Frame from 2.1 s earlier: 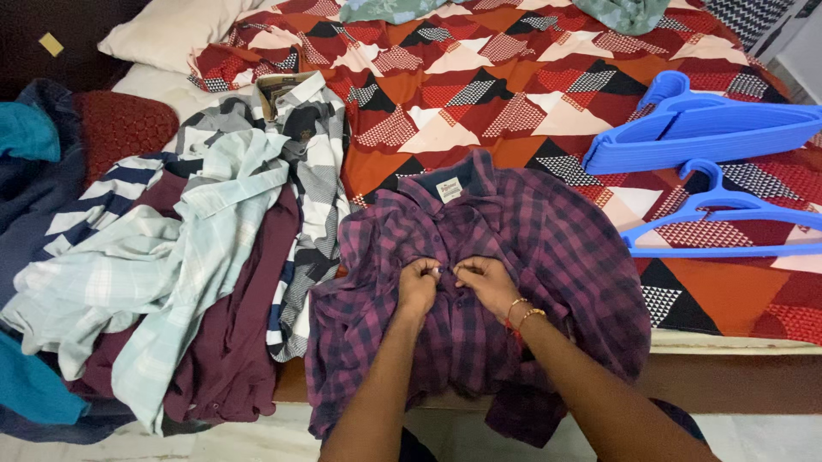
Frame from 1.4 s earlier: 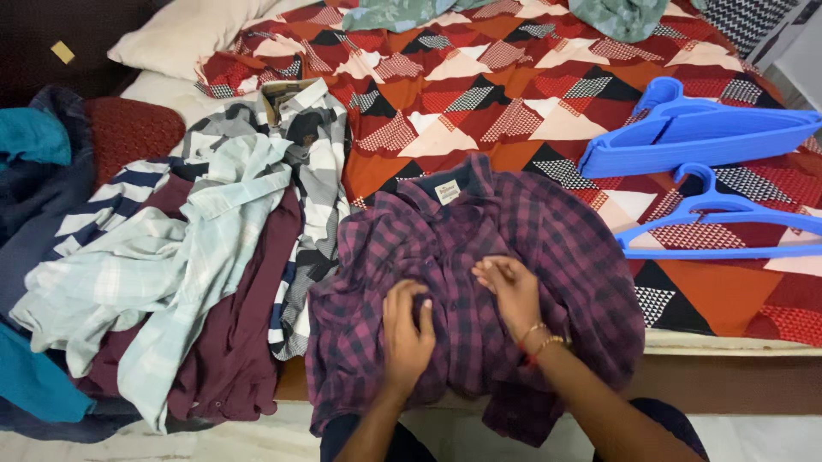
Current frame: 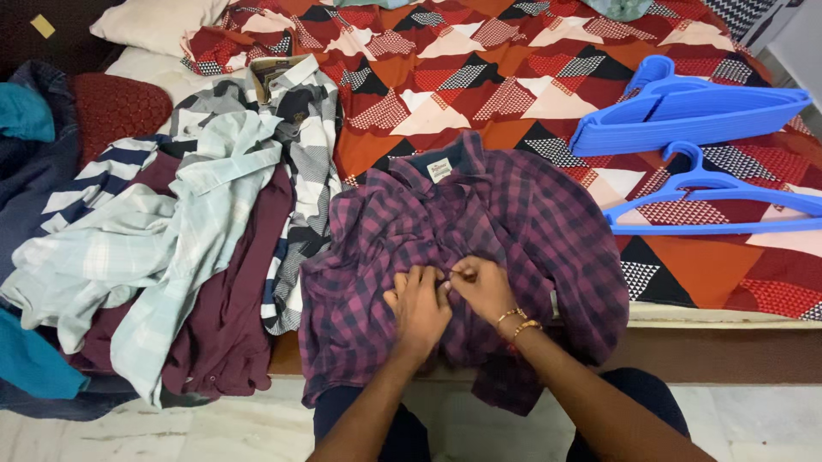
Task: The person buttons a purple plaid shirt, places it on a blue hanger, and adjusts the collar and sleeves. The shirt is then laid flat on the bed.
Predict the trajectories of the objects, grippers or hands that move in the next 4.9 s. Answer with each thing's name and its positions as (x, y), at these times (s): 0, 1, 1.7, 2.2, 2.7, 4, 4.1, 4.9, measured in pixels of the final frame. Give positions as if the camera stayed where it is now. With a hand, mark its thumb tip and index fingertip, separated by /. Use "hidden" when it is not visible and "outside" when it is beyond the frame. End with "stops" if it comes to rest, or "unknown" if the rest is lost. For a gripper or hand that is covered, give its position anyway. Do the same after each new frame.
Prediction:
left hand: (445, 286)/(439, 276) (436, 285)/(439, 283) (418, 274)/(417, 271) (410, 313)/(409, 320) (389, 241)/(387, 231) (316, 221)/(321, 222) (305, 225)/(315, 227) (405, 226)/(374, 198)
right hand: (453, 276)/(457, 271) (454, 287)/(451, 287) (488, 268)/(489, 263) (524, 342)/(529, 342) (498, 232)/(498, 211) (532, 209)/(533, 206) (563, 202)/(550, 208) (506, 208)/(512, 198)

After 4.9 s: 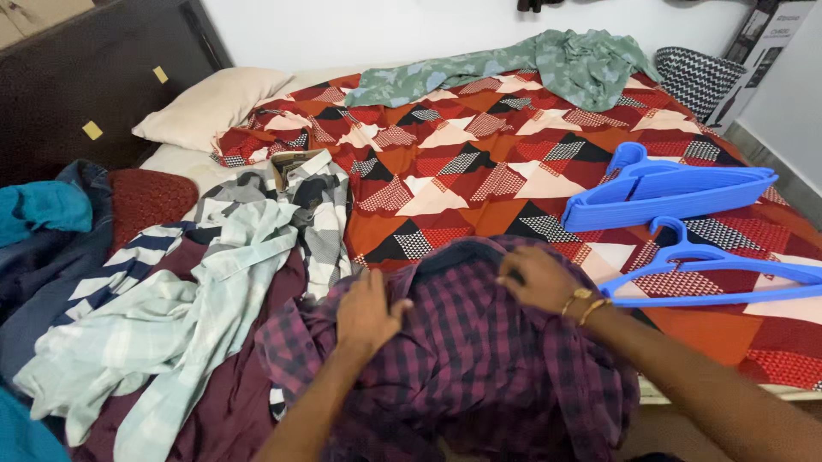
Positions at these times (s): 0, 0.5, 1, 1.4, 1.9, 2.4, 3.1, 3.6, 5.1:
purple plaid shirt: (460, 353) (452, 326) (444, 326) (454, 331) (464, 330) (465, 332) (457, 339) stops
left hand: (406, 304)/(377, 278) (360, 230)/(349, 229) (360, 236)/(343, 219) (382, 229)/(376, 219) (451, 250)/(445, 238) (551, 256)/(547, 244) (598, 285)/(583, 282) (607, 288)/(590, 279) (614, 285)/(602, 275)
right hand: (500, 283)/(505, 273) (496, 216)/(505, 215) (482, 253)/(486, 232) (491, 240)/(497, 222) (550, 246)/(550, 235) (649, 238)/(650, 229) (713, 258)/(735, 239) (755, 271)/(770, 257) (808, 271)/(815, 266)

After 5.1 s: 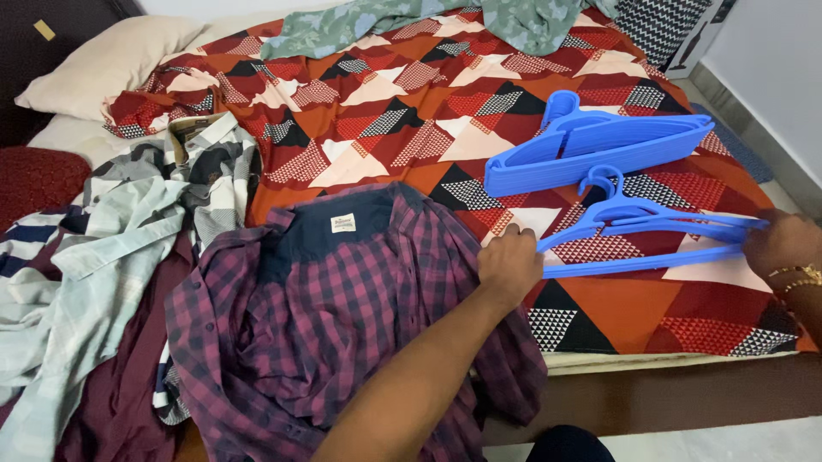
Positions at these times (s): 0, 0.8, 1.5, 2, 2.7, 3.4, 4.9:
purple plaid shirt: (353, 318) (353, 318) (353, 318) (353, 318) (353, 318) (338, 335) (325, 325)
blue plastic hanger: (632, 227) (638, 217) (628, 187) (512, 206) (382, 225) (393, 213) (340, 234)
left hand: (537, 256)/(526, 246) (545, 245)/(534, 239) (510, 212)/(510, 218) (392, 217)/(401, 221) (271, 254)/(287, 256) (256, 259)/(252, 252) (232, 233)/(228, 242)
right hand: (751, 229)/(759, 223) (764, 223)/(770, 216) (776, 202)/(775, 198) (663, 219)/(648, 209) (500, 229)/(497, 222) (482, 216)/(486, 211) (425, 218)/(432, 214)

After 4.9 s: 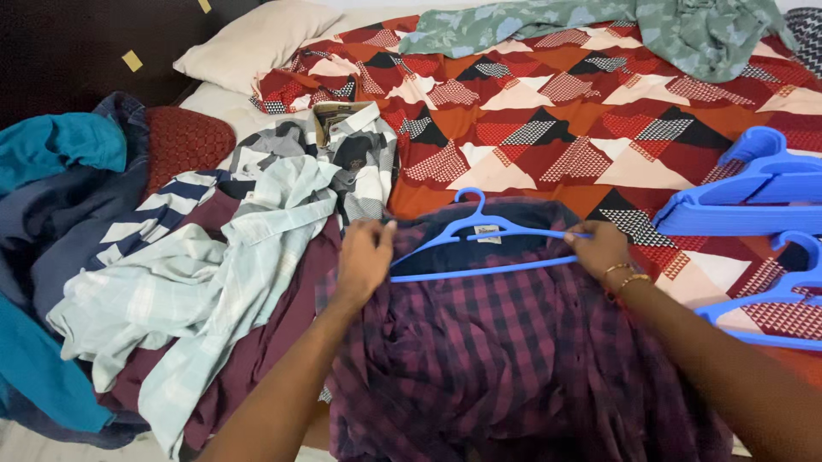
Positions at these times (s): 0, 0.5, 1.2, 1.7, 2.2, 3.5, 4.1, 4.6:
purple plaid shirt: (507, 344) (512, 349) (512, 359) (520, 361) (509, 358) (511, 351) (525, 355) (522, 350)
left hand: (391, 225)/(382, 233) (406, 252)/(384, 236) (427, 284)/(405, 252) (391, 260)/(385, 252) (516, 303)/(518, 282) (492, 262)/(488, 248) (373, 287)/(366, 301) (366, 258)/(373, 267)
right hand: (568, 238)/(574, 234) (559, 235)/(586, 241) (577, 270)/(621, 240) (631, 279)/(634, 272) (563, 298)/(589, 259) (538, 332)/(538, 291) (444, 349)/(443, 304) (498, 300)/(491, 295)

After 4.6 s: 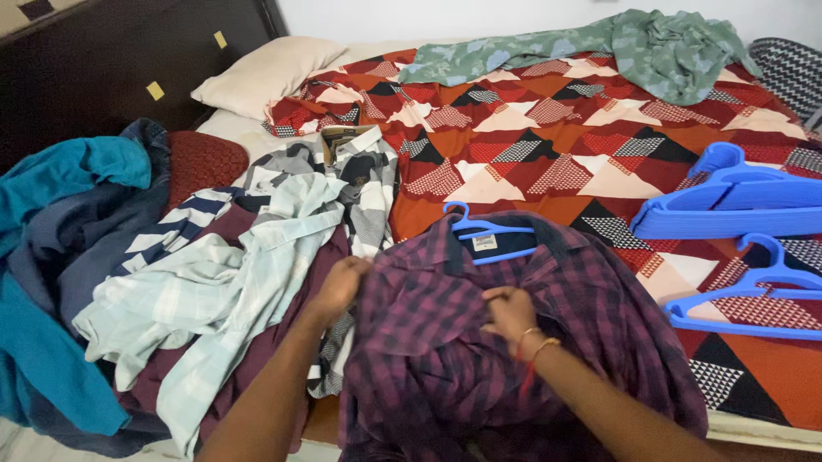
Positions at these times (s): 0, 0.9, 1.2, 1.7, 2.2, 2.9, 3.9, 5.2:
purple plaid shirt: (514, 340) (501, 341) (496, 341) (498, 338) (492, 325) (492, 303) (496, 284) (510, 325)
blue plastic hanger: (471, 237) (471, 237) (471, 237) (471, 237) (471, 237) (479, 207) (483, 200) (483, 200)
left hand: (370, 259)/(376, 269) (328, 299)/(312, 296) (296, 257)/(288, 241) (394, 248)/(387, 239) (424, 263)/(421, 239) (437, 206)/(435, 199) (448, 219)/(438, 196) (470, 290)/(464, 296)
right hand: (491, 299)/(485, 295) (513, 286)/(512, 275) (481, 291)/(480, 280) (475, 290)/(488, 273) (572, 232)/(570, 217) (567, 218)/(574, 223) (547, 219)/(559, 198) (565, 338)/(567, 348)

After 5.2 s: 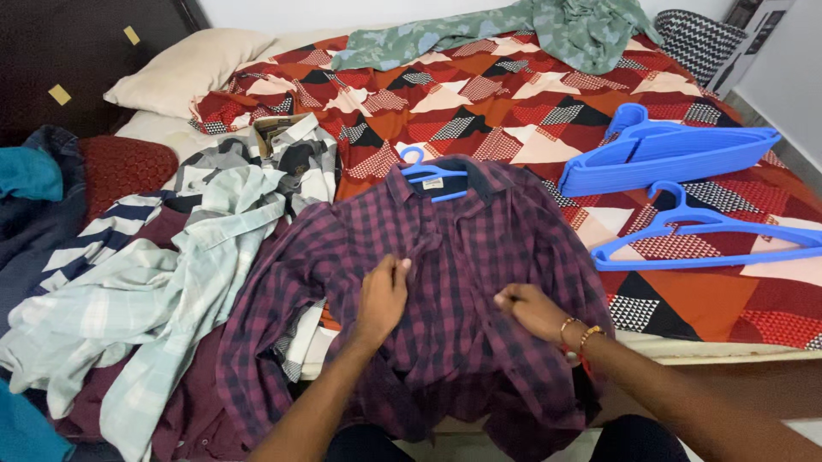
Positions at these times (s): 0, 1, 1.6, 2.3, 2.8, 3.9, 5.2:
purple plaid shirt: (447, 289) (448, 293) (444, 289) (433, 266) stops
left hand: (404, 260)/(400, 266) (394, 352)/(395, 316) (438, 310)/(434, 313) (413, 206)/(412, 202) (427, 212)/(418, 210) (410, 195)/(410, 197) (421, 201)/(422, 205)
right hand: (498, 295)/(501, 304) (509, 345)/(505, 324) (509, 353)/(499, 353) (463, 213)/(471, 197) (442, 204)/(463, 185) (449, 205)/(457, 205) (435, 201)/(439, 197)

